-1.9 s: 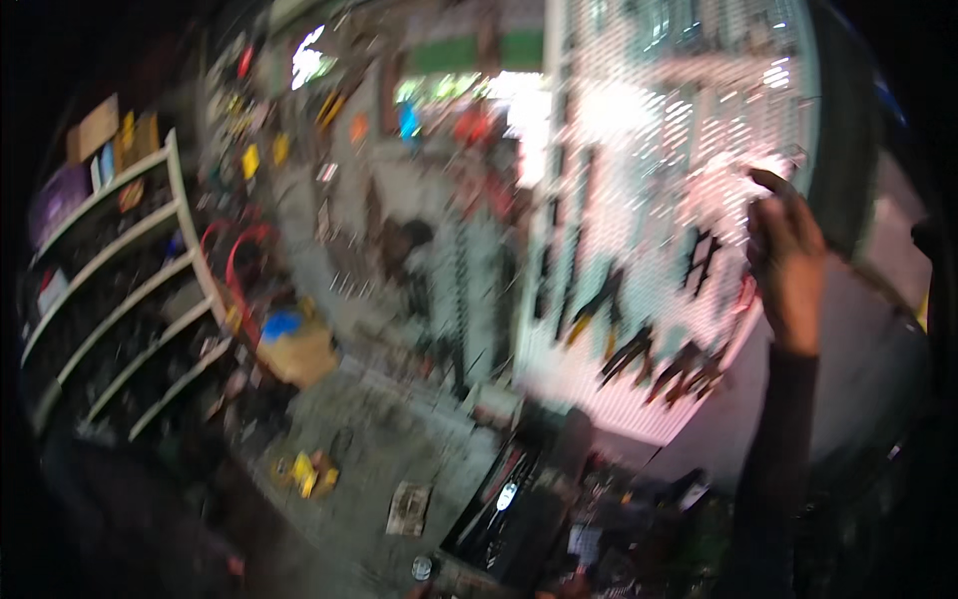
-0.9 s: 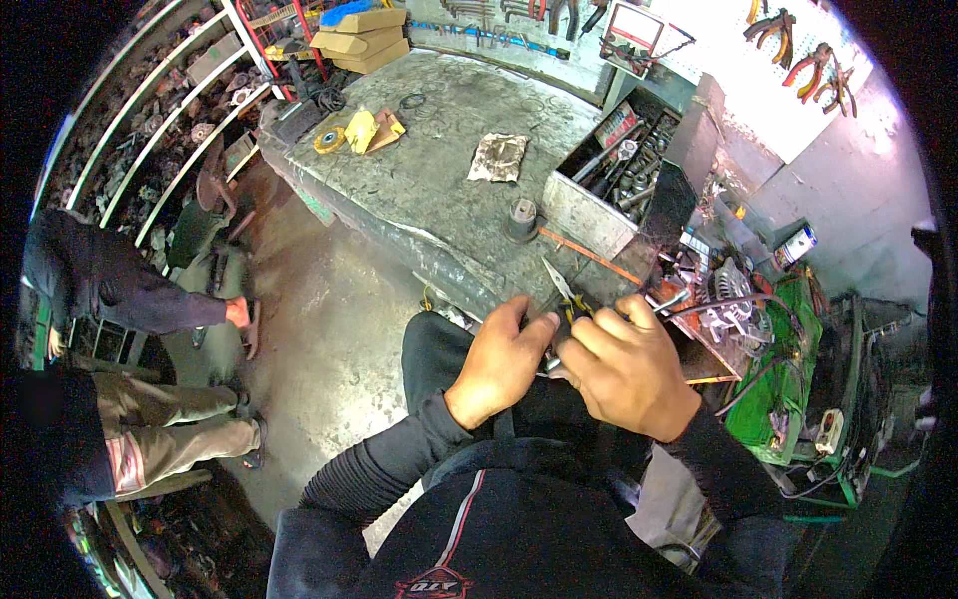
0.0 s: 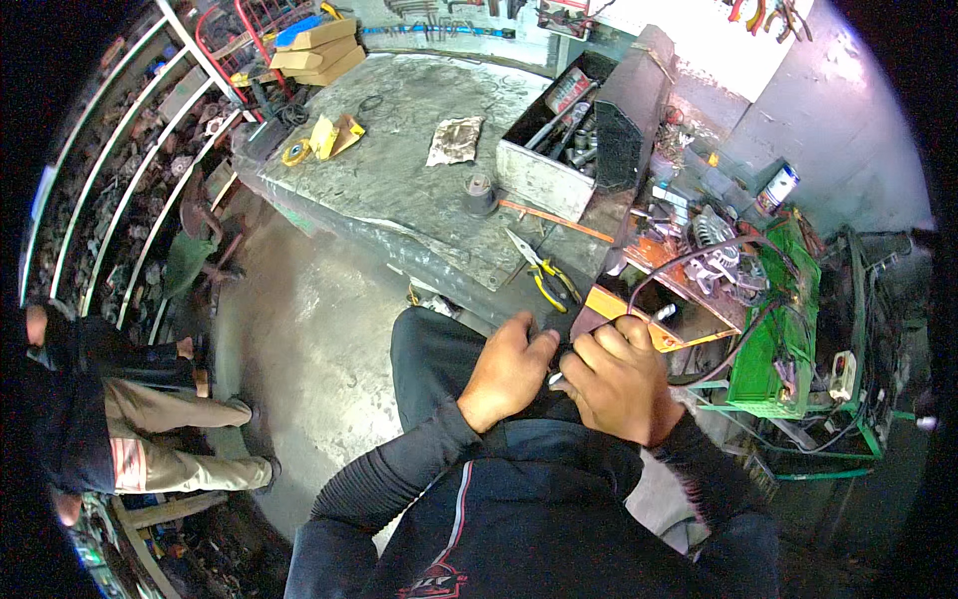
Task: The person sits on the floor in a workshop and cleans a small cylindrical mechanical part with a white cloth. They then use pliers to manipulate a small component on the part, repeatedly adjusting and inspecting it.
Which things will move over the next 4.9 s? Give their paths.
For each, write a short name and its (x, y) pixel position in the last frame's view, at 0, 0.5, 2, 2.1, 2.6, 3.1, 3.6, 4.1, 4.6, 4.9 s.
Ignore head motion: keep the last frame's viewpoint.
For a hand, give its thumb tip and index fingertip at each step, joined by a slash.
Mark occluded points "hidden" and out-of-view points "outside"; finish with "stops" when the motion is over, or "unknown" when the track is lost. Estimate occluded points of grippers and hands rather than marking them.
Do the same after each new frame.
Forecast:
small silver wrench: (560, 379) (566, 360) (576, 383) (577, 386) (557, 345) (565, 354) (554, 356) (556, 360) (558, 364) (552, 355)
small dark cylindrical mechanical part: (549, 362) (554, 355) (545, 344) (539, 341) (545, 332) (549, 344) (542, 349) (544, 356) (528, 328) (544, 340)
left hand: (549, 334)/(534, 342) (549, 318)/(544, 335) (527, 310)/(538, 328) (529, 308)/(537, 330) (540, 303)/(538, 322) (543, 310)/(534, 325) (527, 311)/(529, 328) (539, 322)/(526, 331) (521, 299)/(523, 316) (535, 313)/(526, 328)
right hand: (567, 384)/(573, 371) (574, 357)/(557, 371) (580, 361)/(567, 378) (574, 374)/(567, 381) (562, 350)/(552, 347) (569, 363)/(578, 352) (558, 358)/(537, 357) (557, 368)/(565, 356) (558, 363)/(551, 361) (555, 364)/(566, 349)

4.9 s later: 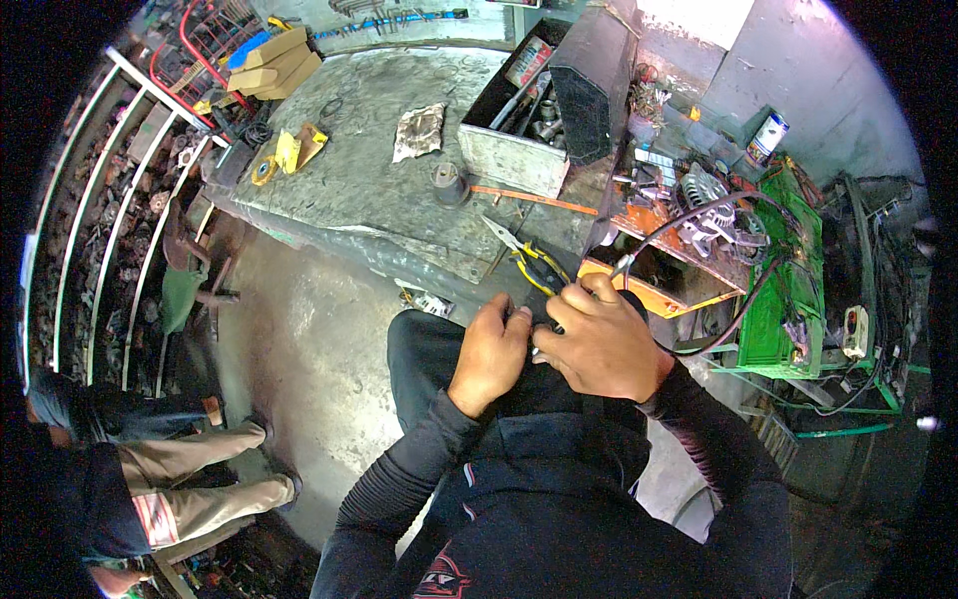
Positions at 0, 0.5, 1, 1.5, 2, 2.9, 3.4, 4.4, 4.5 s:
small silver wrench: (542, 349) (535, 370) (543, 340) (539, 345) (533, 355) (536, 347) (542, 347) (554, 372) (534, 356)
small dark cylindrical mechanical part: (533, 332) (511, 331) (533, 335) (529, 340) (517, 340) (525, 338) (528, 343) (533, 347) (524, 353)
left hand: (520, 305)/(513, 322) (499, 298)/(502, 315) (511, 304)/(512, 318) (515, 308)/(509, 318) (502, 303)/(503, 319) (512, 311)/(505, 324) (511, 306)/(512, 326) (520, 315)/(537, 331) (511, 314)/(528, 331)
right hand: (546, 359)/(556, 341) (533, 372)/(533, 367) (542, 346)/(524, 339) (539, 358)/(551, 338) (533, 367)/(543, 354) (535, 357)/(548, 343) (540, 362)/(553, 345) (545, 354)/(537, 375) (532, 362)/(525, 366)

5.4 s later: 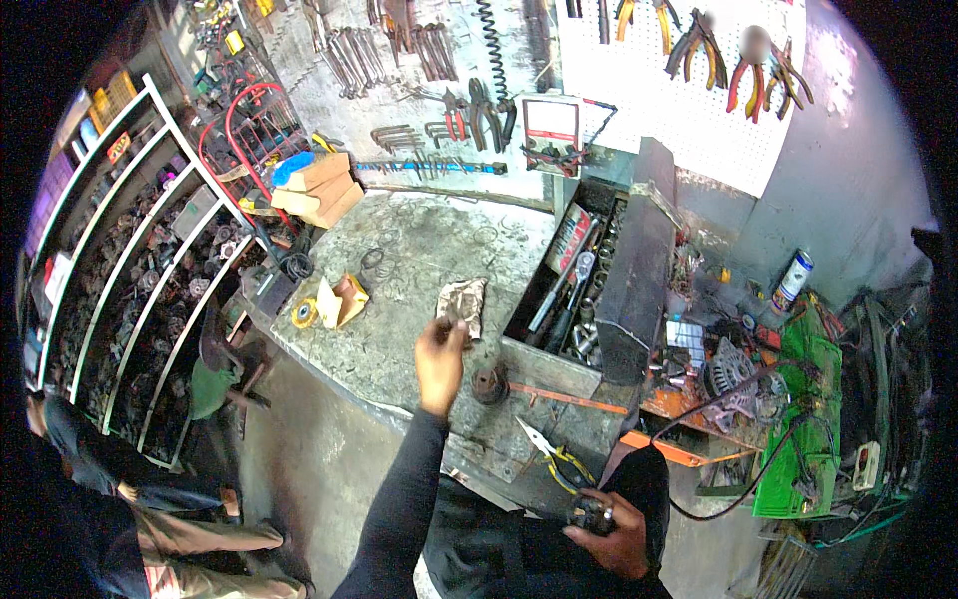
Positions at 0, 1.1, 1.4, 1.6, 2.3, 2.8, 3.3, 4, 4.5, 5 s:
small silver wrench: hidden hidden hidden (591, 564) (572, 563) (580, 569) (568, 564) (552, 558) (555, 560) (575, 556)
small dark cylindrical mechanical part: (590, 514) (545, 522) (562, 540) (549, 540) (555, 561) (557, 555) (556, 549) (555, 540) (542, 550) (555, 559)
dirty white and black cloth: (461, 307) (491, 481) (542, 513) (537, 522) (545, 533) (545, 521) (528, 563) (545, 496) (531, 523) (538, 539)
left hand: (468, 329)/(465, 327) (470, 486)/(501, 467) (530, 509)/(554, 502) (529, 516)/(555, 510) (541, 534)/(562, 537) (532, 514)/(551, 526) (547, 542)/(550, 548) (530, 511)/(555, 500) (520, 518)/(547, 514) (538, 526)/(553, 544)
right hand: (563, 534)/(583, 496) (526, 543)/(548, 500) (561, 567)/(578, 531) (598, 572)/(594, 559) (565, 563)/(571, 558) (586, 575)/(597, 564) (565, 581)/(569, 575) (557, 543)/(545, 548) (557, 562)/(558, 562) (580, 563)/(584, 555)

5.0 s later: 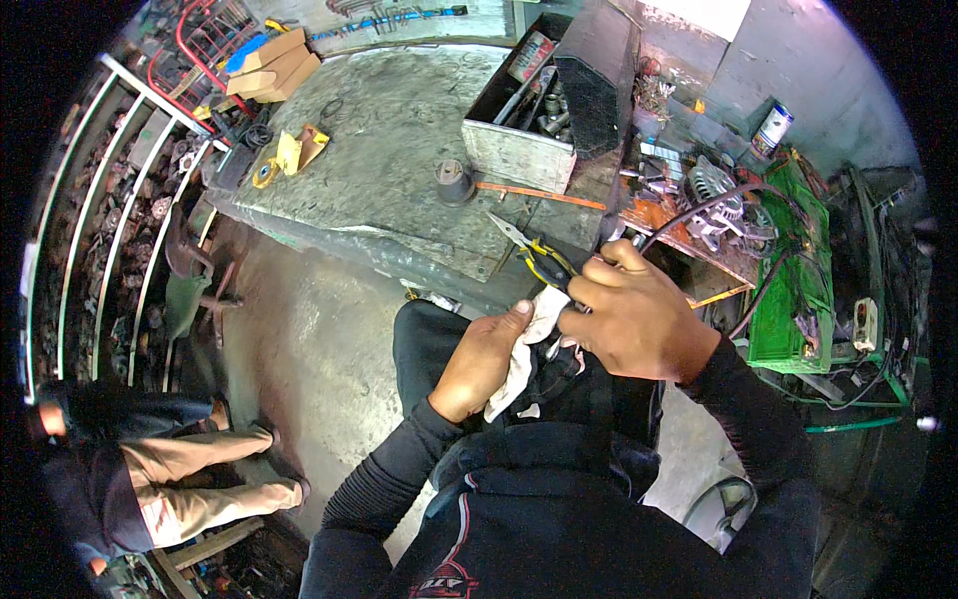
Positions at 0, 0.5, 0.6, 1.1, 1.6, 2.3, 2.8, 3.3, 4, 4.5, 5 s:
small silver wrench: (572, 332) (559, 340) (557, 341) (546, 348) hidden hidden (562, 325) hidden hidden (542, 350) (511, 368)
small dark cylindrical mechanical part: (548, 355) (549, 339) (549, 335) (550, 318) hidden hidden (539, 330) hidden hidden (536, 333) (498, 374)
dirty white and black cloth: (527, 353) (525, 359) (534, 337) (542, 284) (530, 345) (539, 289) (531, 309) (536, 294) (540, 343) (547, 296) (522, 341)
left hand: (524, 306)/(544, 337) (534, 319)/(536, 338) (530, 299)/(538, 320) (505, 265)/(531, 272) (532, 301)/(547, 313) (523, 262)/(541, 274) (506, 274)/(530, 281) (512, 271)/(528, 288) (544, 295)/(554, 319) (527, 273)/(539, 294) (521, 304)/(533, 327)
right hand: (579, 344)/(583, 332) (550, 341)/(559, 324) (547, 338)/(558, 323) (558, 331)/(545, 361) (570, 351)/(584, 335) (549, 326)/(542, 342) (570, 330)/(592, 318) (540, 326)/(529, 339) (575, 332)/(585, 315) (547, 323)/(536, 342) (548, 339)/(563, 321)

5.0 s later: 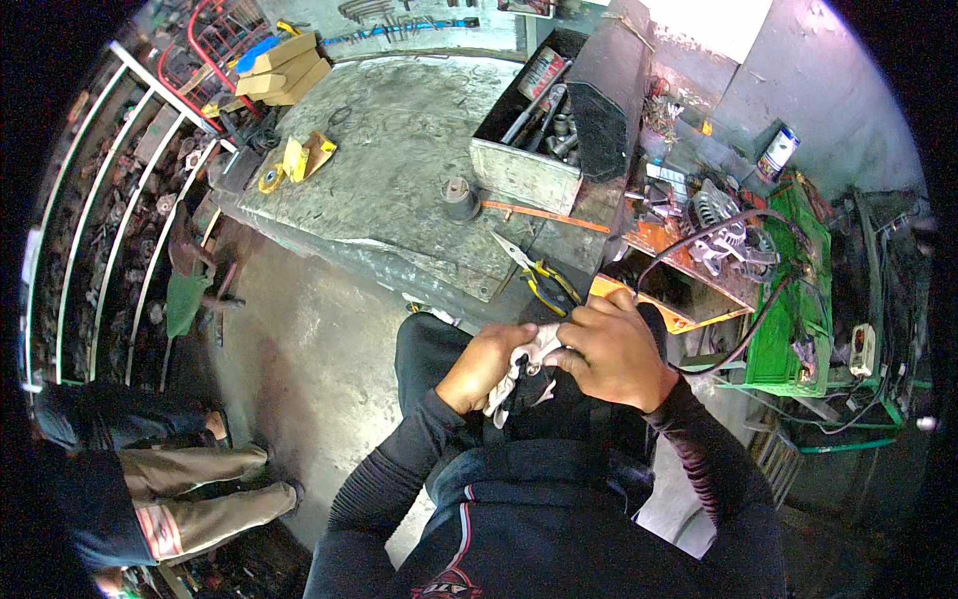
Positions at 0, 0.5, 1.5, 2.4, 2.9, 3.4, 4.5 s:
small silver wrench: (514, 388) (483, 403) (451, 383) (456, 367) (462, 364) (457, 370) (449, 361)
small dark cylindrical mechanical part: (501, 393) (470, 421) (442, 395) (434, 381) (450, 377) (441, 376) (434, 374)
dirty white and black cloth: (525, 362) (460, 420) (427, 389) (425, 388) (439, 371) (429, 370) (430, 383)
left hand: (527, 326)/(537, 349) (464, 382)/(480, 391) (437, 370)/(436, 380) (430, 347)/(436, 342) (444, 355)/(443, 364) (434, 356)/(433, 366) (420, 342)/(430, 354)
right hand: (551, 363)/(567, 346) (485, 405)/(496, 384) (460, 387)/(468, 367) (452, 376)/(480, 361) (454, 372)/(484, 362) (449, 374)/(479, 373) (444, 364)/(476, 355)

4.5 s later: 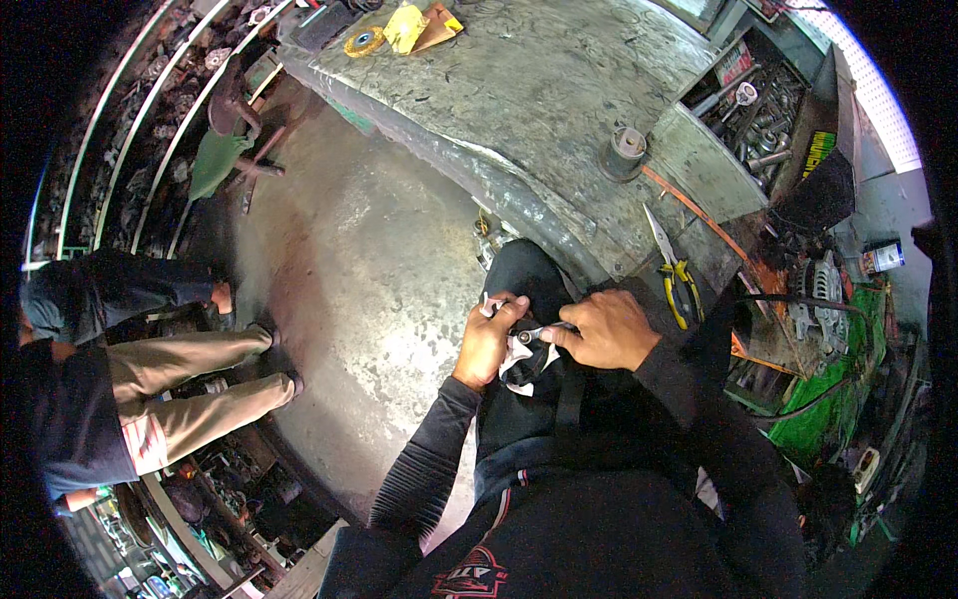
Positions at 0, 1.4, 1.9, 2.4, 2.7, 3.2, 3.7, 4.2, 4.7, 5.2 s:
small silver wrench: (548, 331) (530, 330) (538, 330) (536, 328) (525, 322) (543, 303) (521, 346) (530, 364) (516, 376) (509, 344)
small dark cylindrical mechanical part: (524, 340) (512, 339) (514, 334) (513, 340) (506, 337) (496, 308) (509, 317) (516, 315) (508, 320) (503, 318)
dirty white and black cloth: (516, 349) (499, 330) (502, 322) (507, 344) (499, 342) (496, 328) (501, 320) (509, 323) (502, 324) (497, 321)
left hand: (520, 298)/(524, 313) (512, 310)/(505, 314) (512, 308)/(508, 313) (514, 294)/(518, 304) (512, 304)/(513, 306) (484, 282)/(484, 292) (488, 288)/(500, 302) (494, 292)/(505, 302) (486, 299)/(496, 305) (495, 291)/(490, 310)
right hand: (544, 335)/(577, 332) (520, 334)/(549, 337) (521, 330)/(547, 339) (524, 336)/(559, 333) (514, 334)/(551, 323) (536, 313)/(572, 319) (526, 353)/(523, 386) (527, 348)/(520, 383) (514, 348)/(505, 385) (506, 342)/(509, 375)

